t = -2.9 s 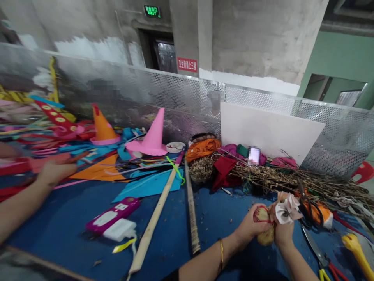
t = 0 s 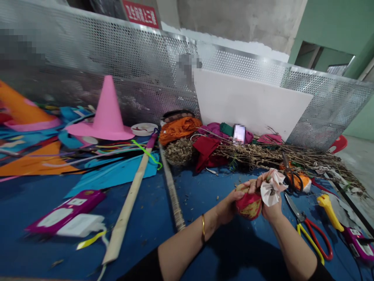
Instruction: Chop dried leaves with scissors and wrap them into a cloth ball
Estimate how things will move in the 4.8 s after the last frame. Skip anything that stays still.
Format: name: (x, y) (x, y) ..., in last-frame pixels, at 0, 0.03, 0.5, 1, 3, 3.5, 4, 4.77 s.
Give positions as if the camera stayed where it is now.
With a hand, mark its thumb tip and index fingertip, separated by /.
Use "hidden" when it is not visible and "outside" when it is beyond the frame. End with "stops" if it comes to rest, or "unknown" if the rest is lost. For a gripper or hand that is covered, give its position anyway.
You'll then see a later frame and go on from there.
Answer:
red and gold cloth ball: (250, 203) (249, 204) (258, 191) (249, 192) (248, 219) (249, 215) (249, 202) (248, 199)
left hand: (243, 194)/(251, 188) (242, 193)/(251, 188) (239, 178)/(248, 177) (257, 211)/(250, 178) (258, 226)/(256, 226) (258, 225)/(257, 219) (260, 212)/(256, 189) (244, 187)/(250, 186)
right hand: (271, 177)/(265, 180) (271, 177)/(265, 181) (274, 173)/(277, 172) (264, 177)/(266, 176) (247, 183)/(247, 188) unknown

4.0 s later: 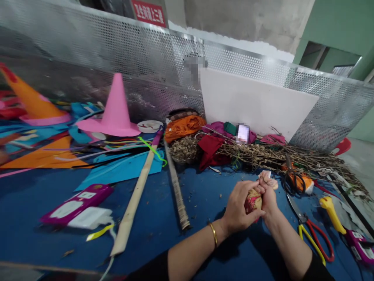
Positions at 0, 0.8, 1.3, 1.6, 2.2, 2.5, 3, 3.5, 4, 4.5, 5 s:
red and gold cloth ball: (252, 201) (252, 199) (251, 201) (255, 196) (249, 199) (250, 204) (257, 196) (251, 199) (246, 208) (253, 200) (250, 202)
left hand: (263, 212)/(259, 189) (248, 187)/(253, 186) (248, 183)/(253, 188) (267, 215)/(254, 180) (252, 192)/(251, 184) (249, 192)/(253, 189) (265, 210)/(252, 179) (251, 185)/(255, 186) (250, 185)/(259, 199) (259, 204)/(255, 186) (246, 182)/(258, 193)

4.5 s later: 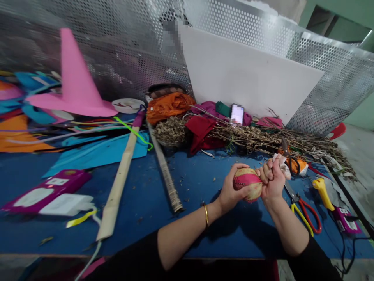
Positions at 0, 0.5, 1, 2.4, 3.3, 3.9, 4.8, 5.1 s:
left hand: (253, 188)/(250, 170) (240, 166)/(252, 177) (242, 170)/(249, 168) (252, 183)/(251, 174) (250, 176)/(247, 165) (247, 176)/(247, 168) (255, 193)/(249, 167) (251, 192)/(249, 169)
right hand: (278, 155)/(271, 167) (271, 161)/(266, 169) (271, 154)/(267, 163) unknown

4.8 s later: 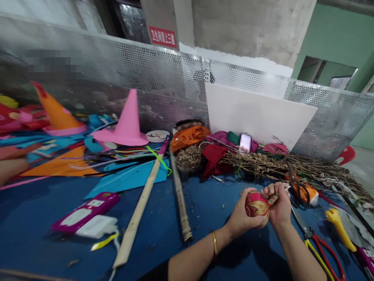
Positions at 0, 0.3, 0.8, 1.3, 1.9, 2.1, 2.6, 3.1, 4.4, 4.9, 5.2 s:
red and gold cloth ball: (257, 207) (256, 211) (256, 211) (257, 208) (256, 213) (260, 209) (257, 228) (254, 222) (256, 212) (259, 212) (257, 208)
left hand: (265, 222)/(258, 193) (261, 220)/(258, 195) (259, 208)/(258, 196) (266, 223)/(258, 193) (262, 208)/(258, 199) (266, 225)/(257, 190) (269, 252)/(271, 226) (261, 226)/(262, 221) (261, 218)/(258, 197) (259, 207)/(261, 197) (266, 225)/(259, 195)
right hand: (281, 183)/(277, 192) (283, 183)/(279, 195) (284, 182)/(280, 195) (288, 183)/(281, 199) (283, 181)/(278, 195) (285, 181)/(281, 193) (269, 186)/(270, 200) (268, 187)/(270, 203) (285, 185)/(281, 199) stops

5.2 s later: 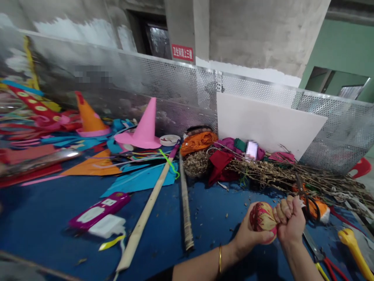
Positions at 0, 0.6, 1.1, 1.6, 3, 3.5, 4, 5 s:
red and gold cloth ball: (264, 222) (267, 219) (262, 226) (256, 238) (259, 235) (267, 225) (262, 231) (265, 220)
left hand: (273, 241)/(266, 207) (268, 222)/(264, 204) (269, 236)/(266, 212) (262, 217)/(265, 219) (262, 221)/(265, 217) (280, 255)/(269, 205) (268, 223)/(267, 213) (278, 245)/(261, 200)
right hand: (296, 196)/(292, 212) (298, 194)/(293, 210) (290, 198)/(287, 217) (276, 216)/(274, 232) (287, 200)/(284, 220) (296, 195)/(292, 211) (291, 196)/(287, 214) (296, 194)/(292, 209)

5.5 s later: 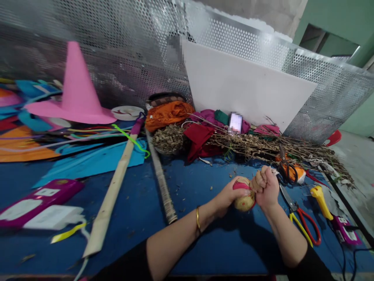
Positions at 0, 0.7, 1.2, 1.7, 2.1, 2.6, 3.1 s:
red and gold cloth ball: (243, 194) (245, 191) (240, 203) (245, 198) (245, 199) (247, 193) (246, 182)
left hand: (249, 194)/(248, 182) (249, 204)/(251, 179) (253, 215)/(256, 197) (251, 219)/(253, 191) (253, 211)/(250, 191) (251, 200)/(251, 178) (251, 194)/(243, 170)
right hand: (268, 168)/(267, 183) (270, 167)/(267, 181) (239, 196)/(242, 209) (258, 173)/(258, 186) (265, 166)/(262, 181) (269, 167)/(268, 179) (263, 167)/(262, 168)

